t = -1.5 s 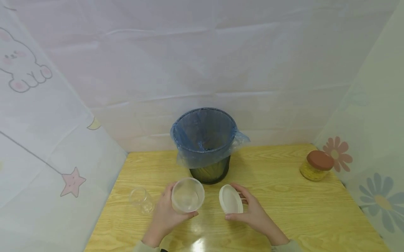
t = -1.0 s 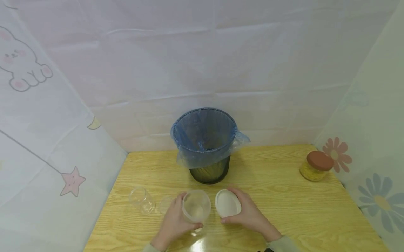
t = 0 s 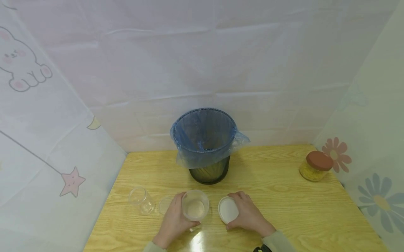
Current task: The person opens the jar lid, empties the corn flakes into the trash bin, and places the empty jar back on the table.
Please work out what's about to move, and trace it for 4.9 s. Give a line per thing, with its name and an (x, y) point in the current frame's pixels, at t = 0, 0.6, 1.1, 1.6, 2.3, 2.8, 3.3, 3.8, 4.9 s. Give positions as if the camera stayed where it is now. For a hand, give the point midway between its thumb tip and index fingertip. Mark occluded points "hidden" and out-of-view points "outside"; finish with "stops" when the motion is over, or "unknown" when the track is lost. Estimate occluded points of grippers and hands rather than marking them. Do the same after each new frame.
left hand: (197, 210) (195, 209) (196, 207) (197, 201) (208, 206) (214, 210) (217, 211) stops
right hand: (231, 212) (231, 214) (231, 210) (251, 188) (294, 175) (322, 162) (329, 157) (324, 156) unknown

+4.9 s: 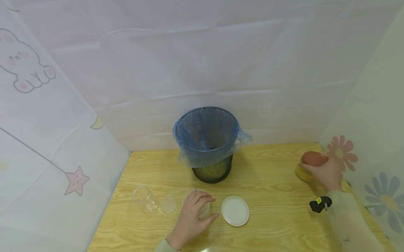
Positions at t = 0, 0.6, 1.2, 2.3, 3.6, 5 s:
glass corn flakes jar: hidden (295, 166) (283, 158) (251, 174) (218, 196) (220, 198)
reddish-brown jar lid: hidden (300, 153) (290, 147) (253, 167) (220, 188) (223, 191)
left hand: (220, 208) (221, 206) (223, 204) (231, 192) (227, 189) (231, 195)

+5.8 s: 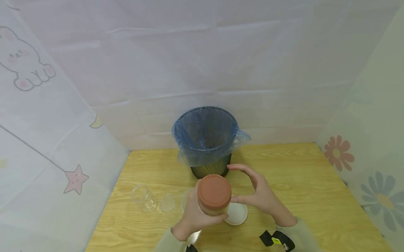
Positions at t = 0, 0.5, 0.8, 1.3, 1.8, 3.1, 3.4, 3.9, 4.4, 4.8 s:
reddish-brown jar lid: (214, 190) (212, 189) (215, 191) (221, 193) (220, 192) (218, 192) (222, 193) (221, 192) (218, 193) (223, 190)
right hand: (234, 183) (229, 188) (223, 193) (218, 194) (224, 191) (227, 192) (223, 193) (226, 192) (227, 193) (227, 189)

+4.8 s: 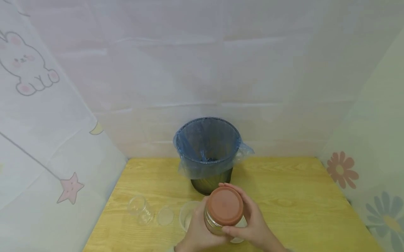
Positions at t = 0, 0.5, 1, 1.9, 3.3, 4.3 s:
glass corn flakes jar: (217, 216) (207, 208) (192, 196) (173, 173) (170, 144) (173, 140)
reddish-brown jar lid: (225, 205) (247, 197) (259, 198) (265, 197) (267, 200) (267, 202)
left hand: (231, 215) (219, 209) (203, 197) (184, 173) (178, 144) (180, 141)
right hand: (230, 204) (249, 197) (261, 195) (270, 197) (272, 199) (273, 201)

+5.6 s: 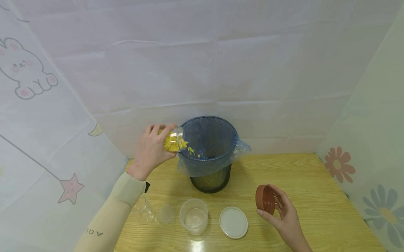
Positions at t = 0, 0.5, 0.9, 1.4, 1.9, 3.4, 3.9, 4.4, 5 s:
glass corn flakes jar: (172, 139) (173, 139) (174, 139) (175, 139) (175, 139) (178, 139) (179, 140) (181, 139) (183, 138)

